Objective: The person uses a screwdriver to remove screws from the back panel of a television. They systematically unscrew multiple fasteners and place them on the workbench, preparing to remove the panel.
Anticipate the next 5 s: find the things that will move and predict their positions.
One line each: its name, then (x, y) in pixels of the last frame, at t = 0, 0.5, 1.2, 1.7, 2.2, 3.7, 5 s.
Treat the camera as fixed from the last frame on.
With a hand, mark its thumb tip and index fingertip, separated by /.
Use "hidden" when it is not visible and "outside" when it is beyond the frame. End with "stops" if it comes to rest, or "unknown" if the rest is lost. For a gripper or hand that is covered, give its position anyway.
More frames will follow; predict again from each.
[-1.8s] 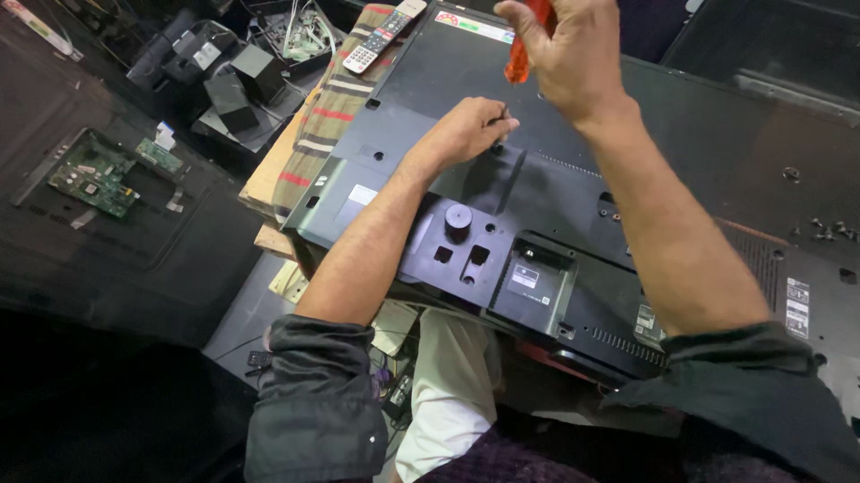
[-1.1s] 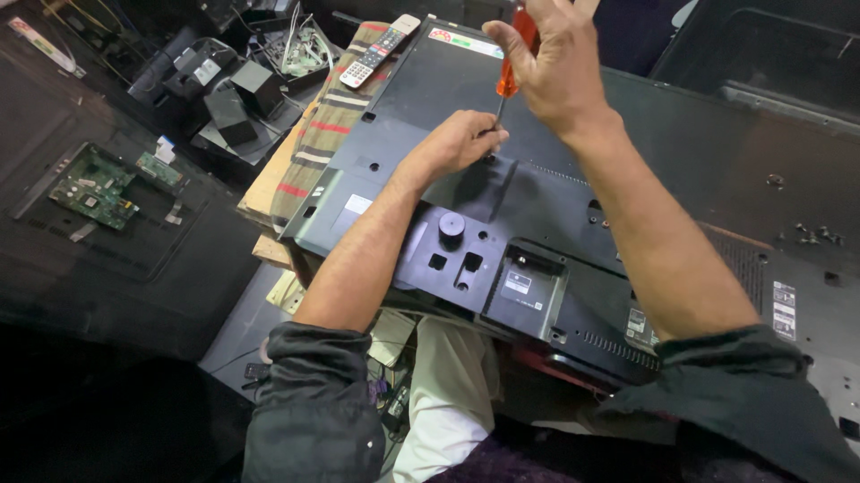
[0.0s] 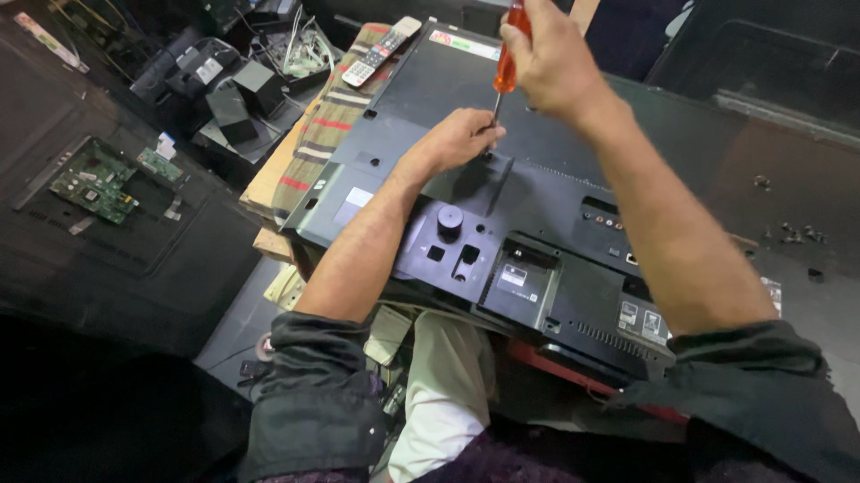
orange-handled screwdriver: (507, 75) (511, 80) (513, 80) (506, 80) (505, 80) (501, 83) (490, 66)
right hand: (503, 25)/(512, 13) (498, 32)/(524, 27) (508, 20)/(518, 19) (505, 24)/(510, 33) (501, 38)/(513, 44) (486, 40)/(497, 57) (464, 57)/(485, 48)

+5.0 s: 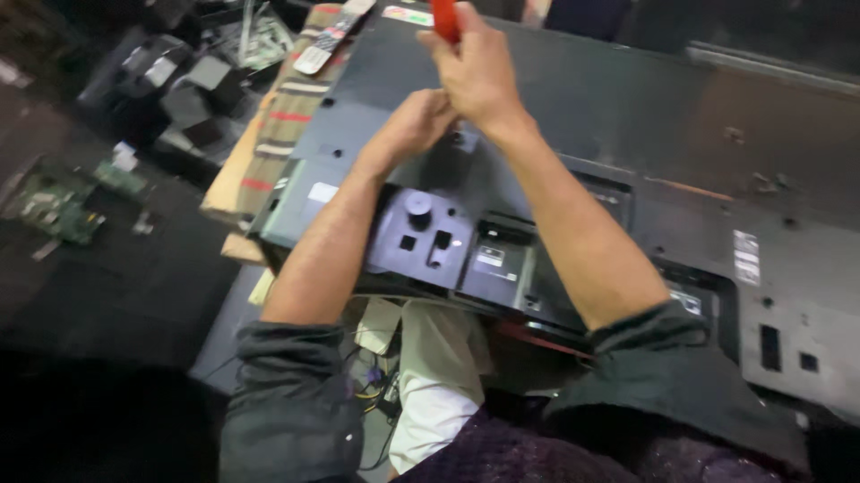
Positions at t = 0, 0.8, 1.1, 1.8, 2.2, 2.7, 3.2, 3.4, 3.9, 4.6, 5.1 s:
orange-handled screwdriver: (447, 40) (734, 76) outside (849, 142) (830, 139) (822, 135) (853, 96) (840, 89) (823, 129) (827, 117) (853, 94)
left hand: (464, 109)/(457, 118) (470, 84)/(469, 77) (589, 143)/(590, 138) (647, 125)/(654, 134) (645, 119)/(651, 127) (636, 117)/(650, 124) (649, 114)/(663, 126) (674, 135)/(690, 142) (647, 119)/(657, 127) (643, 112)/(654, 126) (673, 133)/(684, 145)

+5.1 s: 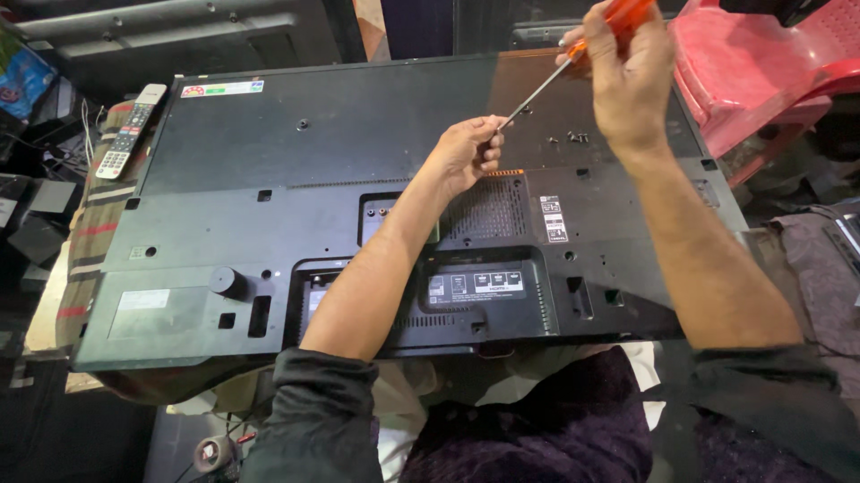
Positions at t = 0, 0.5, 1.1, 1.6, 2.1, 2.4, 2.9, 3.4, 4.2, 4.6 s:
orange-handled screwdriver: (578, 51) (607, 70) (595, 52) (624, 68) (640, 55) (625, 57) (649, 63) (629, 55) (645, 67) (640, 53)
bunch of small black screws: (574, 137) (574, 137) (574, 137) (574, 137) (513, 134) (523, 137) (517, 130) (513, 132) (515, 133) (525, 135)
left hand: (493, 117)/(506, 124) (476, 114)/(494, 123) (508, 118)/(521, 121) (508, 100)/(529, 108) (515, 100)/(529, 106) (530, 110)/(541, 112) (511, 100)/(529, 108) (512, 102)/(526, 113) (517, 109)/(527, 111) (529, 109)/(540, 116)
right hand: (596, 14)/(597, 21) (599, 48)/(613, 47) (612, 21)/(614, 22) (618, 49)/(633, 46) (648, 26)/(655, 25) (640, 29)/(644, 25) (648, 41)/(661, 38) (646, 30)/(647, 27) (646, 42)/(658, 42) (664, 24)/(663, 24)

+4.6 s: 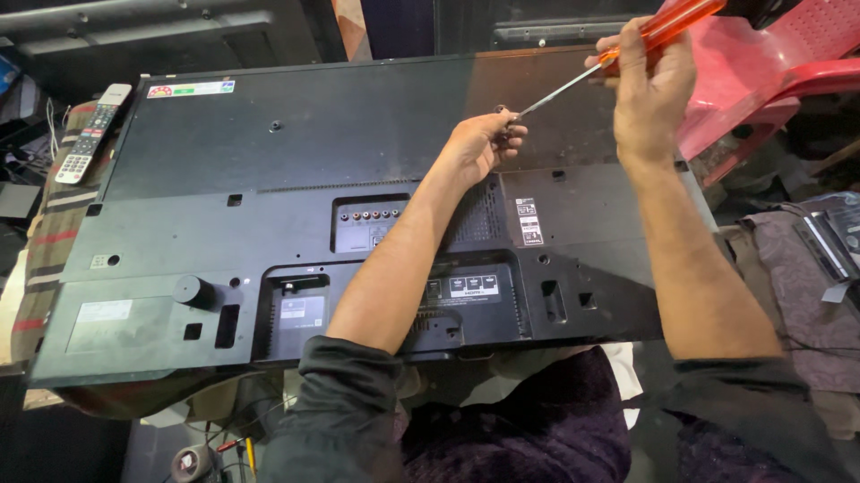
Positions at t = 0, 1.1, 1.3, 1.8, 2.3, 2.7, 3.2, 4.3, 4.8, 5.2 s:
orange-handled screwdriver: (613, 56) (627, 73) (635, 68) (640, 61) (650, 56) (641, 57) (614, 65) outside outside (845, 215)
single small black screw: hidden (559, 142) (551, 133) (537, 125) (524, 117) (525, 114) (516, 112) (730, 228) (743, 292) (740, 289)
left hand: (507, 110)/(519, 117) (495, 119)/(512, 113) (500, 121)/(516, 117) (533, 131)/(536, 131) (515, 110)/(520, 120) (514, 104)/(519, 121) (508, 100)/(512, 119) (588, 216)/(585, 213) (570, 221)/(564, 220) (568, 220)/(559, 219)
right hand: (635, 27)/(634, 27) (629, 46)/(638, 45) (655, 31)/(656, 33) (666, 25)/(659, 29) (684, 23)/(681, 20) (670, 27)/(667, 28) (614, 54)/(629, 30) outside outside (798, 211)/outside

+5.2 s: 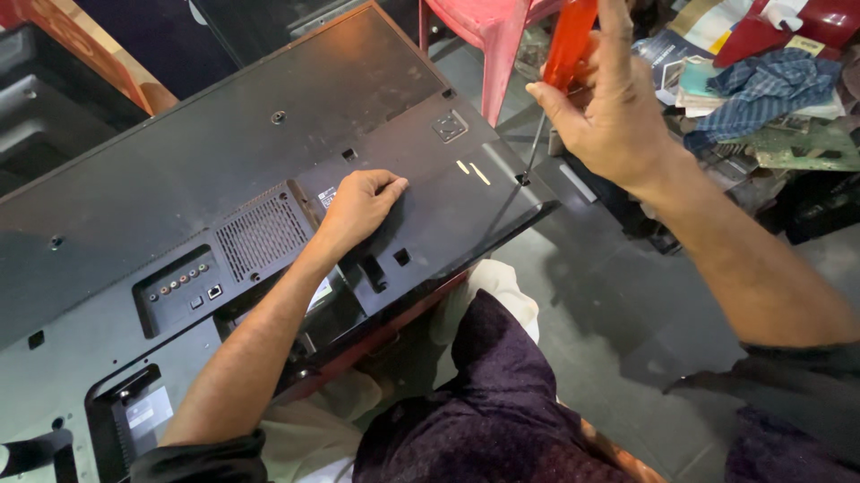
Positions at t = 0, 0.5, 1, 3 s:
left hand: (403, 183)/(401, 185) (403, 181)/(399, 185) (402, 180)/(398, 181) (286, 143)/(296, 125)
right hand: (537, 89)/outside (526, 93)/outside (520, 67)/outside (532, 33)/(550, 12)

